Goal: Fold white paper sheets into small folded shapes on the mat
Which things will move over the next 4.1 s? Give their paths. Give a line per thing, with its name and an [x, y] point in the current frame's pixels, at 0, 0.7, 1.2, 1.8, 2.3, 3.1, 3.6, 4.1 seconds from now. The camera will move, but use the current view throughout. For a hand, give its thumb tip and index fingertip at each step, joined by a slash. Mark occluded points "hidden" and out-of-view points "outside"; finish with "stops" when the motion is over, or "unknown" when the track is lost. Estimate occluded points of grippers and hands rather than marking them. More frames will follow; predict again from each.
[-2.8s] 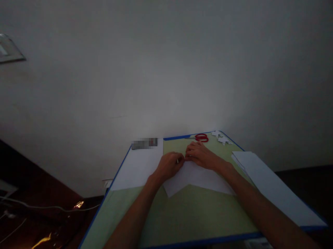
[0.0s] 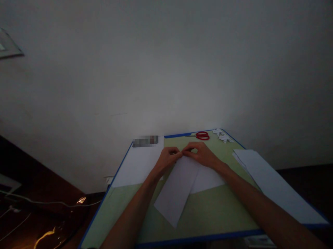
folded white paper sheet: [186, 180] [195, 164] [197, 157] [203, 150] [198, 144] [189, 153] [202, 168] [206, 175]
left hand: [181, 155]/[180, 159] [182, 156]/[181, 160] [181, 156]/[180, 160] [174, 154]/[174, 158] [165, 139]/[162, 138] [180, 144]/[180, 144] [181, 150]/[182, 150] [183, 153]/[183, 154]
right hand: [183, 151]/[183, 154] [194, 140]/[193, 141] [200, 135]/[200, 135] [209, 130]/[209, 131] [207, 129]/[207, 130] [186, 143]/[184, 141] [185, 148]/[183, 147] [186, 152]/[185, 152]

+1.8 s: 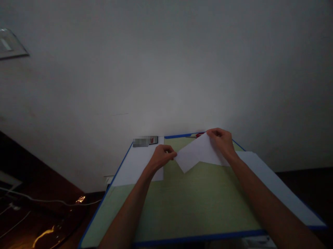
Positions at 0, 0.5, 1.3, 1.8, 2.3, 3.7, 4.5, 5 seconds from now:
folded white paper sheet: [203, 151] [198, 144] [189, 153] [202, 168] [206, 176] [199, 171] [191, 162] [194, 170]
left hand: [174, 154]/[174, 158] [166, 139]/[162, 138] [180, 145]/[181, 145] [181, 150]/[183, 150] [183, 153]/[183, 154] [172, 146]/[172, 146] [174, 156]/[174, 155] [180, 159]/[180, 161]
right hand: [209, 131]/[209, 132] [207, 130]/[207, 131] [186, 144]/[184, 141] [185, 148]/[183, 147] [186, 152]/[185, 153] [198, 152]/[199, 154] [190, 150]/[185, 146] [184, 156]/[182, 156]

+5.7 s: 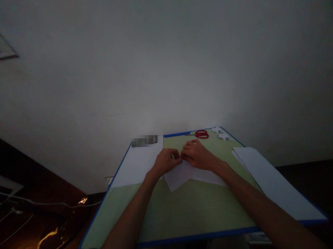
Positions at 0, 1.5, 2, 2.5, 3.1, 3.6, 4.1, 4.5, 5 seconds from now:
folded white paper sheet: [191, 172] [199, 155] [199, 158] [197, 158] [195, 160] [181, 158] [177, 142] [182, 145] [184, 147]
left hand: [179, 160]/[179, 161] [178, 155]/[178, 157] [178, 155]/[178, 157] [177, 155]/[177, 156] [181, 157]/[179, 162] [174, 148]/[172, 148] [171, 141]/[173, 143] [180, 147]/[181, 148] [179, 151]/[180, 152]

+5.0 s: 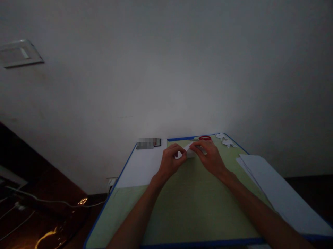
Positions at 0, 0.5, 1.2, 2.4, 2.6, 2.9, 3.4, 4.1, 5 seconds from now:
folded white paper sheet: [189, 151] [192, 149] [218, 136] [213, 225] hidden hidden hidden hidden hidden
left hand: [184, 155]/[185, 156] [184, 155]/[185, 157] [179, 153]/[180, 155] [209, 189]/[210, 194] [218, 243]/[218, 244] unknown
right hand: [191, 147]/[191, 148] [197, 142]/[197, 142] [252, 118]/[252, 118] [269, 208]/[250, 188] [246, 248]/outside unknown

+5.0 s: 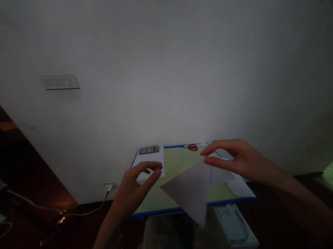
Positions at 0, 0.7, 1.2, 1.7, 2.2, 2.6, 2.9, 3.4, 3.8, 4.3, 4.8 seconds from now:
folded white paper sheet: [197, 187] [200, 204] [205, 193] [213, 166] [211, 172] [196, 193] [192, 208] [197, 217] [192, 212] [186, 206] [180, 202]
left hand: [162, 171]/[163, 168] [187, 177]/[189, 184] [182, 188]/[182, 196] [175, 194]/[177, 200] [172, 188]/[171, 177] [174, 191]/[175, 196] [184, 197]/[186, 204] [188, 203]/[192, 209] [176, 201]/[179, 209] unknown
right hand: [205, 160]/[201, 157] [191, 168]/[190, 168] [194, 156]/[193, 154] [217, 127]/[221, 119] [228, 138]/[230, 133] [233, 155]/[232, 148] [197, 193]/[192, 190] [197, 199]/[198, 203] [209, 195]/[208, 197] [238, 177]/[235, 180] [214, 175]/[209, 168]

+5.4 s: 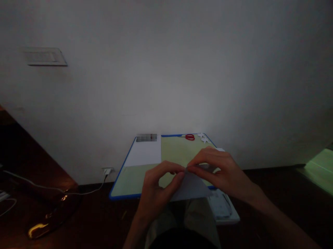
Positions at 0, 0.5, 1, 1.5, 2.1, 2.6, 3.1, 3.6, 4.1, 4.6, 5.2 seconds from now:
folded white paper sheet: [190, 187] [193, 198] [195, 198] [210, 177] [209, 156] [182, 170] [178, 158] [172, 174] [172, 177] [172, 175] [172, 171]
left hand: [181, 174]/[184, 172] [184, 175]/[185, 178] [182, 179]/[181, 187] [184, 190]/[186, 198] [168, 178]/[172, 182] [183, 165]/[173, 156] [177, 159]/[166, 153] [167, 164]/[170, 161] [172, 162]/[172, 154] [176, 154]/[173, 152] [176, 148]/[173, 150]
right hand: [190, 171]/[191, 171] [188, 175]/[188, 174] [186, 173]/[189, 173] [207, 147]/[208, 149] [224, 141]/[224, 141] [190, 176]/[188, 165] [175, 150]/[175, 148] [190, 169]/[184, 173] [177, 155]/[176, 151] [176, 151]/[175, 149] [177, 147]/[175, 143]

